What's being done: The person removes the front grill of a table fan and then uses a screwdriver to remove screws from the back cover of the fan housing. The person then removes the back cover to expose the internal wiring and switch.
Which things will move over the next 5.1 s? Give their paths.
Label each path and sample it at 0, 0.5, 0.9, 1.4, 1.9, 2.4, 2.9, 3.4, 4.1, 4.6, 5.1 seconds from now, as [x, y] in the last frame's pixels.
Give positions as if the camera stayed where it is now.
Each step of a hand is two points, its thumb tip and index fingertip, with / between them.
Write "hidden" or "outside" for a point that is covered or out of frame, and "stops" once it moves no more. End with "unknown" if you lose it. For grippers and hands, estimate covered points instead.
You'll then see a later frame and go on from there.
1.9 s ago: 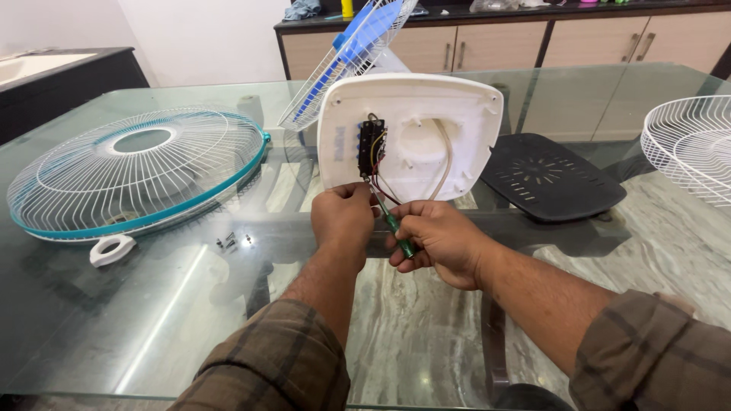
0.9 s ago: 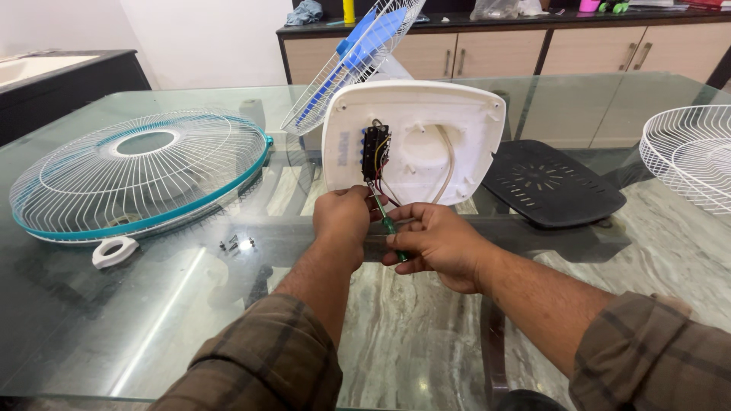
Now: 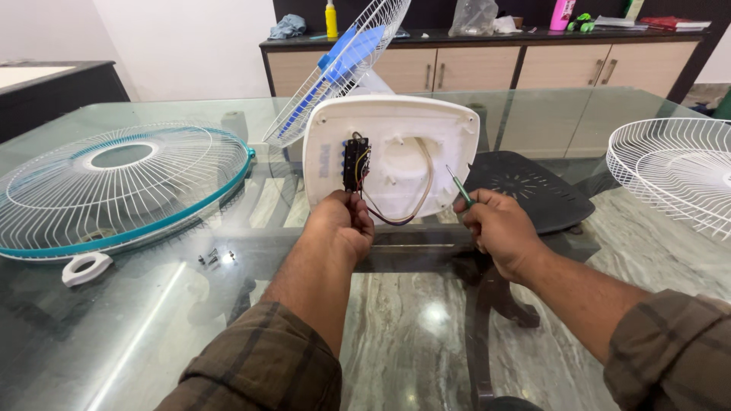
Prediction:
green-handled screwdriver: [463, 192] [461, 190] [461, 190] [458, 191] [454, 191] [443, 199] [427, 224] [426, 227] [401, 216] [411, 217] [418, 217]
black wired switch with blue buttons: [355, 163] [355, 161] [352, 165] [347, 179] [332, 199] [326, 231] [328, 233] [326, 236] [352, 227] [363, 228] [365, 237]
left hand: [349, 189]/[352, 192] [350, 188]/[354, 193] [347, 204]/[353, 199] [347, 197]/[357, 199] [327, 200]/[341, 209] [292, 227]/[295, 240] [282, 253]/[276, 257] [327, 252]/[300, 246] [371, 257]/[338, 238] [360, 243]/[344, 217] [365, 232]/[374, 233]
right hand: [467, 214]/[458, 211] [464, 213]/[457, 209] [463, 213]/[455, 209] [460, 214]/[452, 212] [458, 214]/[450, 213] [453, 220]/[446, 218] [437, 238]/[437, 231] [435, 239]/[434, 231] [378, 256]/[391, 237] [388, 244]/[406, 241] [393, 242]/[412, 240]

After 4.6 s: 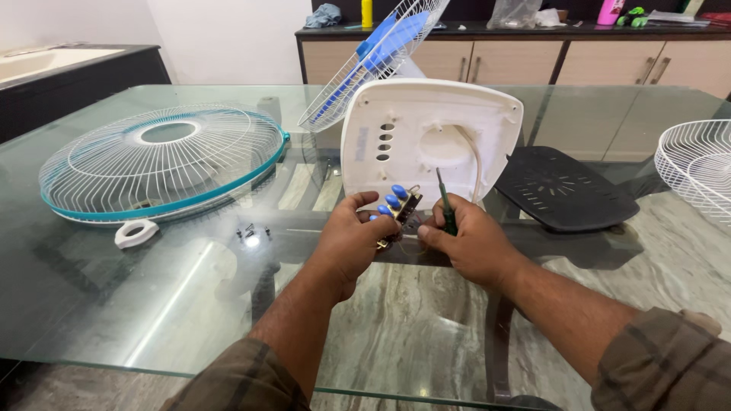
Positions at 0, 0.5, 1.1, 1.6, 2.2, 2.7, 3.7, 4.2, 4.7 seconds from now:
green-handled screwdriver: [447, 204] [453, 205] [446, 208] [452, 205] [473, 195] [481, 194] [466, 202] [473, 198] [465, 203]
black wired switch with blue buttons: [396, 212] [398, 221] [397, 216] [394, 215] [375, 209] [358, 210] [357, 209] hidden hidden
left hand: [393, 226]/[379, 201] [399, 216]/[407, 218] [394, 217]/[401, 217] [397, 222]/[395, 216] [383, 216]/[371, 217] [372, 226]/[334, 190] [409, 227]/[403, 232] [406, 212]/[392, 216] [414, 230]/[407, 238]
right hand: [421, 229]/[439, 227] [426, 228]/[446, 227] [420, 245]/[440, 231] [433, 236]/[449, 229] [439, 225]/[460, 214] [446, 226]/[469, 218] [434, 236]/[461, 226] [440, 232]/[465, 222] [434, 238]/[461, 228]

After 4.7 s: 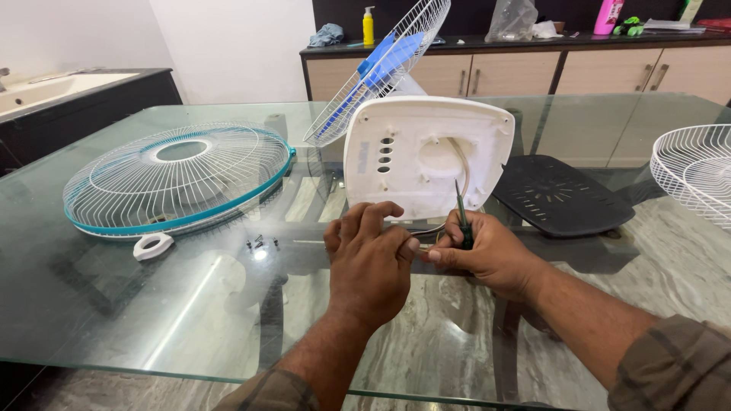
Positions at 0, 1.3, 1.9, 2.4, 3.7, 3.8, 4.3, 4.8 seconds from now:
green-handled screwdriver: [463, 216] [470, 213] [470, 226] [435, 228] [457, 217] [466, 214] stops
black wired switch with blue buttons: hidden hidden [358, 235] [390, 256] [390, 254] [381, 253] stops
left hand: [414, 244]/[407, 251] [406, 235]/[394, 243] [357, 231]/[340, 238] [397, 249]/[373, 243] [394, 253]/[389, 219] [388, 248]/[389, 223] [429, 254]/[413, 240] [408, 243]/[404, 244]
right hand: [434, 250]/[460, 240] [438, 249]/[464, 239] [453, 244]/[465, 257] [414, 269]/[432, 243] [426, 250]/[449, 240] [433, 244]/[457, 234] stops

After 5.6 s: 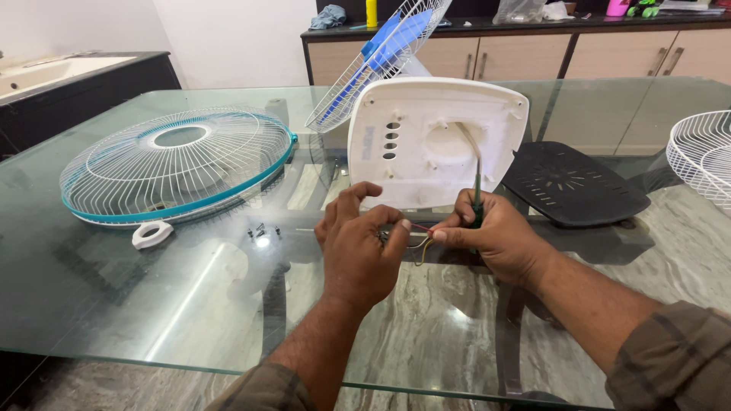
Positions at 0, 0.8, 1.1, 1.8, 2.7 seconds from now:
green-handled screwdriver: [477, 195] [491, 217] [481, 187] [444, 212] [463, 200]
black wired switch with blue buttons: [383, 235] [359, 237] [369, 230] [394, 239] [402, 223]
left hand: [405, 228]/[401, 227] [368, 228]/[343, 222] [374, 231]/[361, 210] [397, 239]/[371, 236] [405, 227]/[396, 211]
right hand: [441, 231]/[468, 220] [474, 232]/[487, 242] [450, 221]/[476, 207] [423, 247]/[440, 230] [434, 234]/[455, 219]

